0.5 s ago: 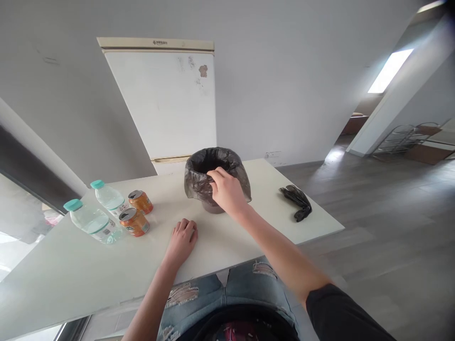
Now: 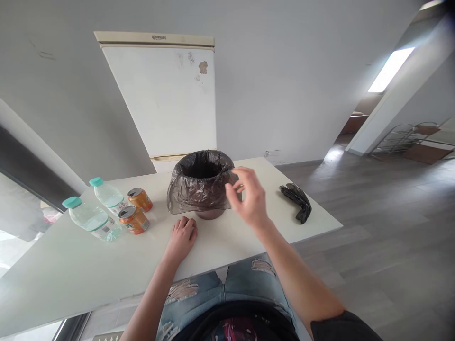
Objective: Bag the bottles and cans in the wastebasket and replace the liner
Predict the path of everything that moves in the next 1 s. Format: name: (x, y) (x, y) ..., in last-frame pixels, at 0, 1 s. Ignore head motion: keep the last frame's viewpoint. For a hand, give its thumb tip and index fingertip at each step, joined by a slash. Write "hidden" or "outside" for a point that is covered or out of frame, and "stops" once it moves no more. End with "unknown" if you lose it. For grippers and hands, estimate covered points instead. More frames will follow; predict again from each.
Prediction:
spare black trash bag: (297, 201) (282, 203)
right hand: (229, 185)/(230, 171) (286, 199)/(283, 193)

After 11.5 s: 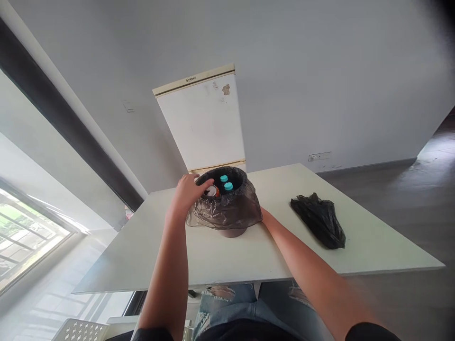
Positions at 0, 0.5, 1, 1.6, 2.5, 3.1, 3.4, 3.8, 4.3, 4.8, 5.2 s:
black bin liner: (227, 207) (223, 205) (218, 201) (207, 184) (210, 184) (212, 184) (211, 182) (214, 180) (210, 177) (210, 182) (209, 183)
left hand: (211, 182)/(202, 182) (198, 221)/(188, 201) (184, 216)/(186, 216) (164, 181)/(168, 190) (171, 175)/(175, 175) (189, 210)/(188, 191) (174, 182)/(179, 178) (171, 184)/(171, 180) (180, 178)/(184, 174) (162, 190)/(173, 181) (177, 175)/(189, 167)

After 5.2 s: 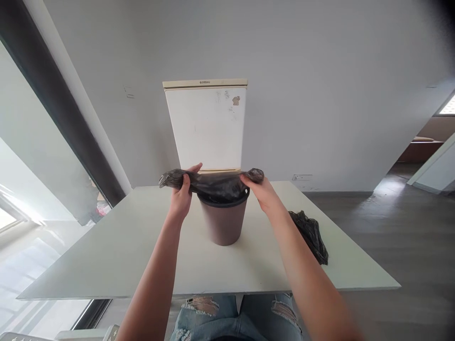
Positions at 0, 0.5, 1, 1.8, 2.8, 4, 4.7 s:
left hand: (187, 173)/(198, 167) (183, 166)/(182, 176) (218, 177)/(222, 164) (226, 174)/(227, 172) (224, 170)/(223, 165) (217, 182)/(216, 181) (220, 170)/(218, 172)
right hand: (241, 174)/(241, 175) (255, 157)/(256, 165) (228, 173)/(227, 175) (222, 184)/(225, 172) (227, 181)/(226, 181) (228, 184)/(219, 174) (229, 176)/(231, 179)

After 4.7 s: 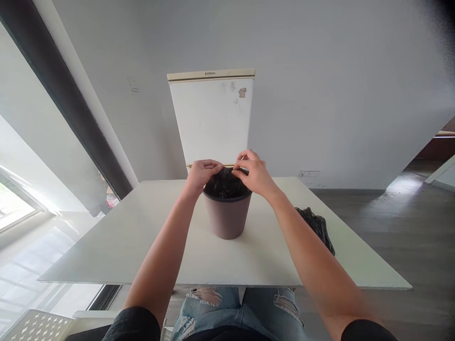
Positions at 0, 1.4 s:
left hand: (224, 165)/(222, 167) (225, 177)/(219, 168)
right hand: (234, 171)/(235, 174) (226, 183)/(231, 188)

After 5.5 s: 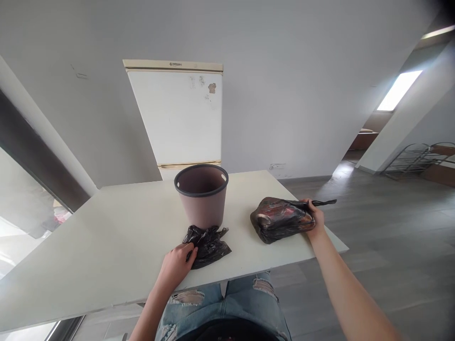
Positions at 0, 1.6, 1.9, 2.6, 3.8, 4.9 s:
spare black trash bag: (206, 245) (206, 238) (206, 237) (208, 244) (187, 274) (207, 286)
left hand: (194, 248)/(191, 258) (193, 249)/(194, 256) (191, 247)/(192, 257) (154, 240)/(167, 243) (164, 234)/(173, 237) (167, 246)/(178, 240)

